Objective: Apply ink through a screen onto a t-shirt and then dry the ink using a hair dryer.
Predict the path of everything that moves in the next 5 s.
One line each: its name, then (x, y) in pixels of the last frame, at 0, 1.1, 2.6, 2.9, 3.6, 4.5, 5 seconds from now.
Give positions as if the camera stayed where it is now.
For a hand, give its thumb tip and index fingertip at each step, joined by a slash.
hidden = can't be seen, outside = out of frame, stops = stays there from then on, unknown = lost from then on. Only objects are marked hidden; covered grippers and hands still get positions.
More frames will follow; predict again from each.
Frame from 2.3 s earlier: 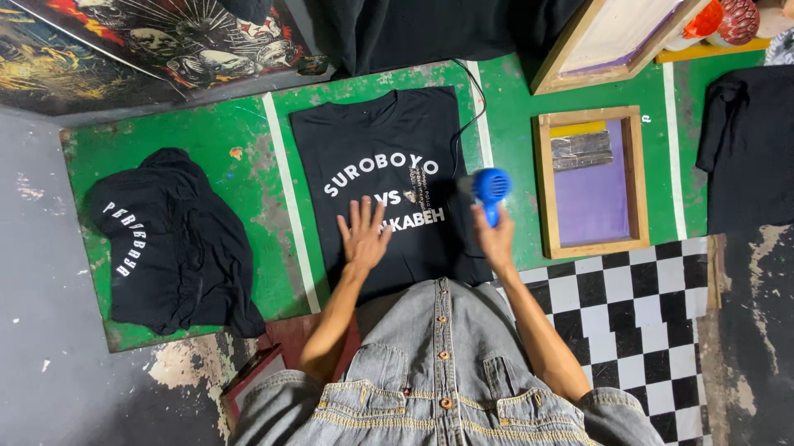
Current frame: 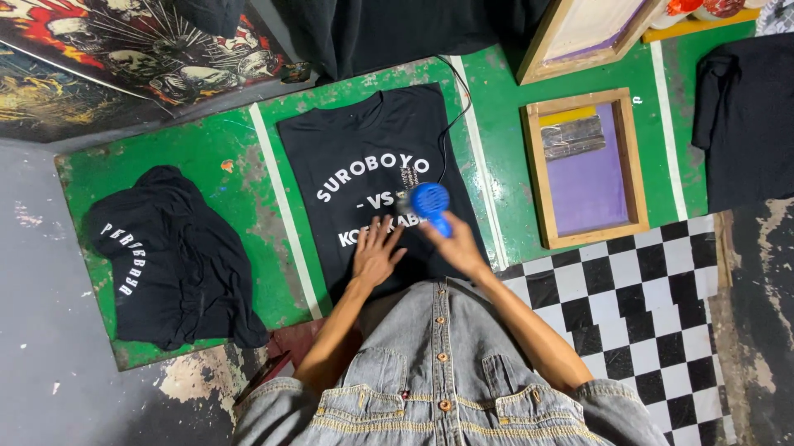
blue hair dryer: (431, 202) (411, 202) (356, 191) (392, 183) (340, 209) (354, 217) (486, 177)
left hand: (405, 252)/(401, 226) (406, 234)/(399, 221) (390, 214)/(392, 187) (369, 206)/(355, 188) (419, 218)/(408, 187) (385, 226)/(380, 206) (348, 198)/(335, 172)
right hand: (415, 222)/(426, 229) (405, 228)/(408, 224) (360, 212)/(366, 207) (378, 206)/(385, 206) (378, 213)/(387, 207) (352, 239)/(365, 239) (468, 192)/(472, 200)

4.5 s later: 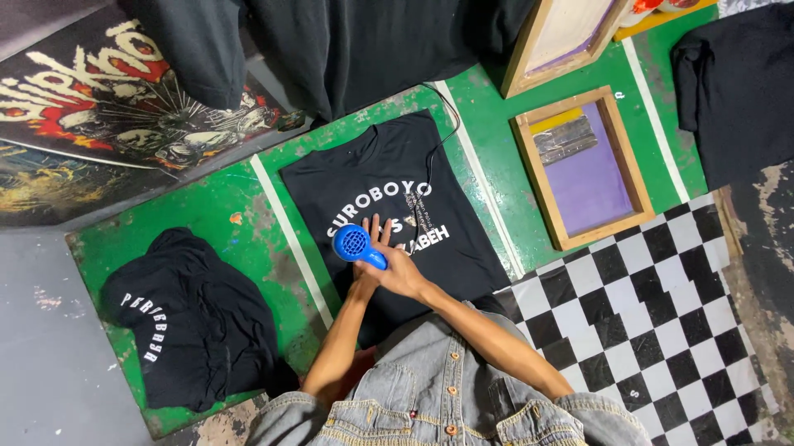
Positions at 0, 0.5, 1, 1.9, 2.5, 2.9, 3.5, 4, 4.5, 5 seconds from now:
blue hair dryer: (354, 244) (475, 187) (373, 232) (378, 226) (494, 173) (383, 231) (482, 192) (390, 255) (460, 196) (401, 245)
left hand: (387, 249)/(380, 230) (348, 228)/(332, 204) (386, 231)/(399, 214) (421, 220)/(409, 196) (378, 206)/(366, 184) (434, 216)/(430, 191) (400, 210)/(388, 188) (423, 232)/(417, 208) (400, 251)/(389, 227) (403, 257)/(397, 228)
right hand: (355, 266)/(368, 264) (460, 205)/(465, 212) (371, 254)/(378, 250) (379, 247)/(383, 239) (477, 193)/(481, 204) (389, 249)/(401, 247) (468, 210)/(477, 218) (399, 273)/(408, 270) (450, 213)/(459, 222) (403, 266)/(414, 264)

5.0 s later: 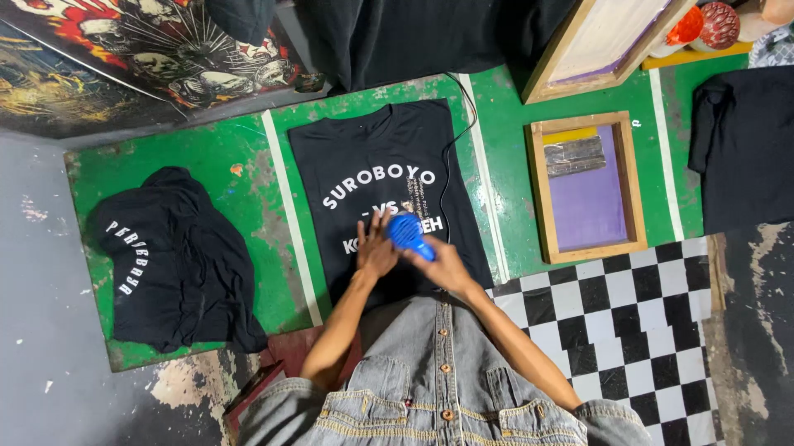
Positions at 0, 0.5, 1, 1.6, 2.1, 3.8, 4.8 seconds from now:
blue hair dryer: (406, 233) (434, 217) (426, 223) (413, 222) (492, 199) (419, 243) (396, 256)
left hand: (401, 245)/(401, 215) (393, 243)/(384, 219) (400, 240)/(394, 215) (424, 250)/(420, 223) (384, 230)/(376, 206) (453, 254)/(461, 235) (437, 260)/(428, 240)
right hand: (404, 254)/(415, 254) (422, 238)/(431, 241) (420, 242)/(430, 245) (413, 248)/(419, 246) (474, 215)/(482, 229) (422, 263)/(429, 257) (405, 275)/(408, 261)

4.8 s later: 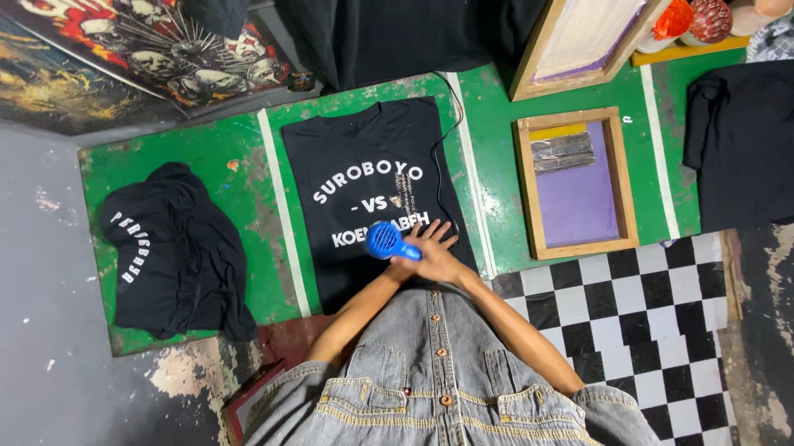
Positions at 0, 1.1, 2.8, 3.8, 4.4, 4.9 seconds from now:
blue hair dryer: (386, 242) (382, 246) (357, 226) (366, 228) (490, 191) (378, 229)
left hand: (433, 249)/(425, 230) (433, 262)/(442, 232) (386, 240)/(403, 210) (398, 228)/(414, 215) (369, 244)/(364, 219) (395, 243)/(411, 222)
right hand: (394, 260)/(398, 247) (407, 254)/(412, 247) (359, 245)/(373, 237) (373, 250)/(380, 248) (474, 212)/(482, 221) (387, 253)/(397, 249)

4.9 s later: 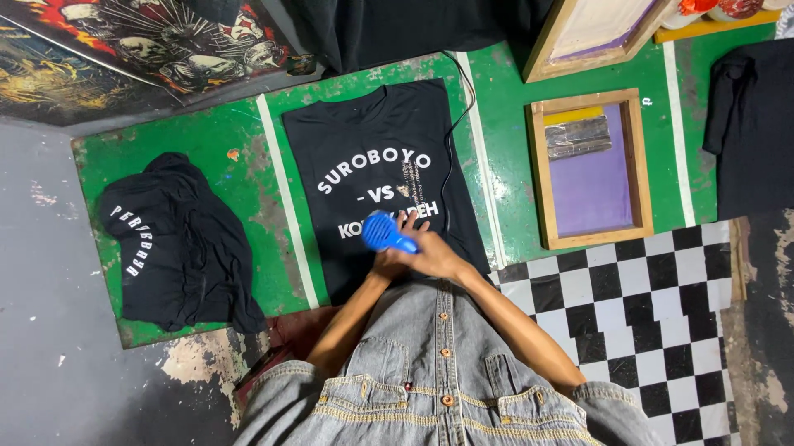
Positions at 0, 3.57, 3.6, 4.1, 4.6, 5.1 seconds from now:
blue hair dryer: (382, 232) (425, 193) (438, 188) (449, 173) (443, 187) (458, 183)
left hand: (398, 243)/(415, 220) (380, 251)/(375, 225) (376, 250)/(371, 224) (394, 230)/(387, 203) (395, 225)/(393, 198) (400, 223)/(394, 195)
right hand: (392, 257)/(402, 252) (414, 218)/(422, 217) (426, 213)/(433, 215) (436, 192)/(442, 199) (431, 206)/(437, 211) (445, 200)/(451, 207)

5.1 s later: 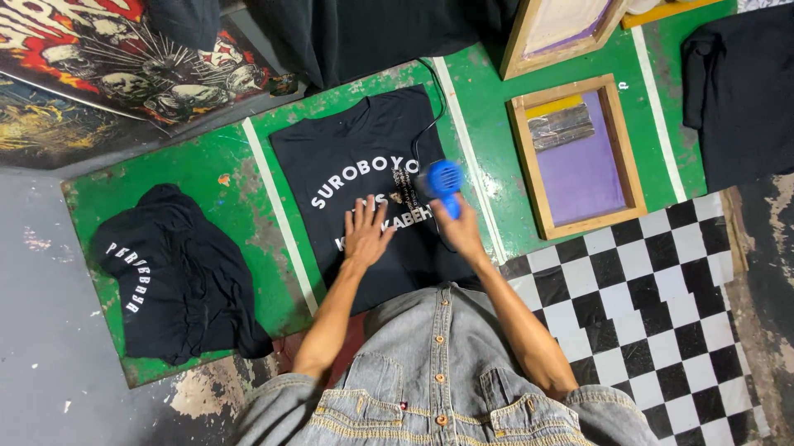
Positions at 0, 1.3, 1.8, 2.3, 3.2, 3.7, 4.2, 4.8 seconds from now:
blue hair dryer: (443, 182) (392, 196) (470, 168) (364, 203) (396, 179) (399, 187) (428, 164) (403, 176)
left hand: (393, 230)/(385, 203) (433, 204)/(428, 178) (387, 193)/(380, 168) (436, 202)/(431, 174) (407, 197)/(396, 174) (395, 205)/(392, 179) (398, 199)/(388, 174) (362, 196)/(350, 172)
right hand: (433, 200)/(439, 206) (395, 218)/(402, 207) (457, 190)/(464, 193) (375, 222)/(382, 214) (394, 203)/(402, 202) (402, 211)/(406, 203) (417, 186)/(423, 192) (397, 200)/(405, 201)

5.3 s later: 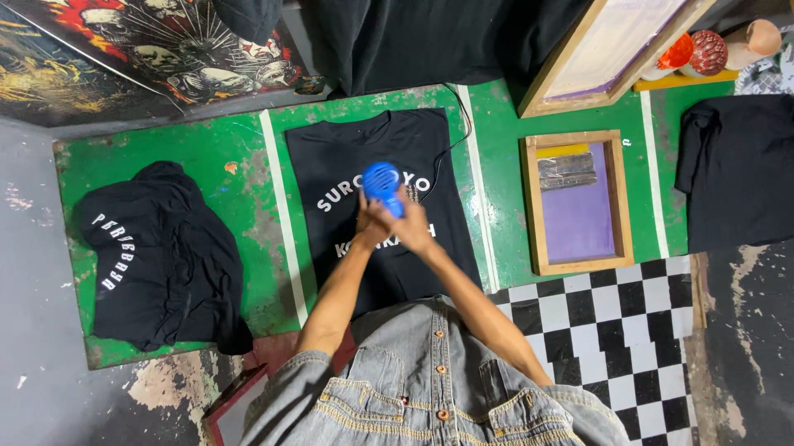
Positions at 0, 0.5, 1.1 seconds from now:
blue hair dryer: (381, 183) (426, 177) (357, 209)
left hand: (407, 210)/(402, 183) (365, 205)/(353, 179) (403, 227)/(397, 198)
right hand: (376, 208)/(381, 198) (411, 198)/(419, 203) (361, 228)/(364, 217)

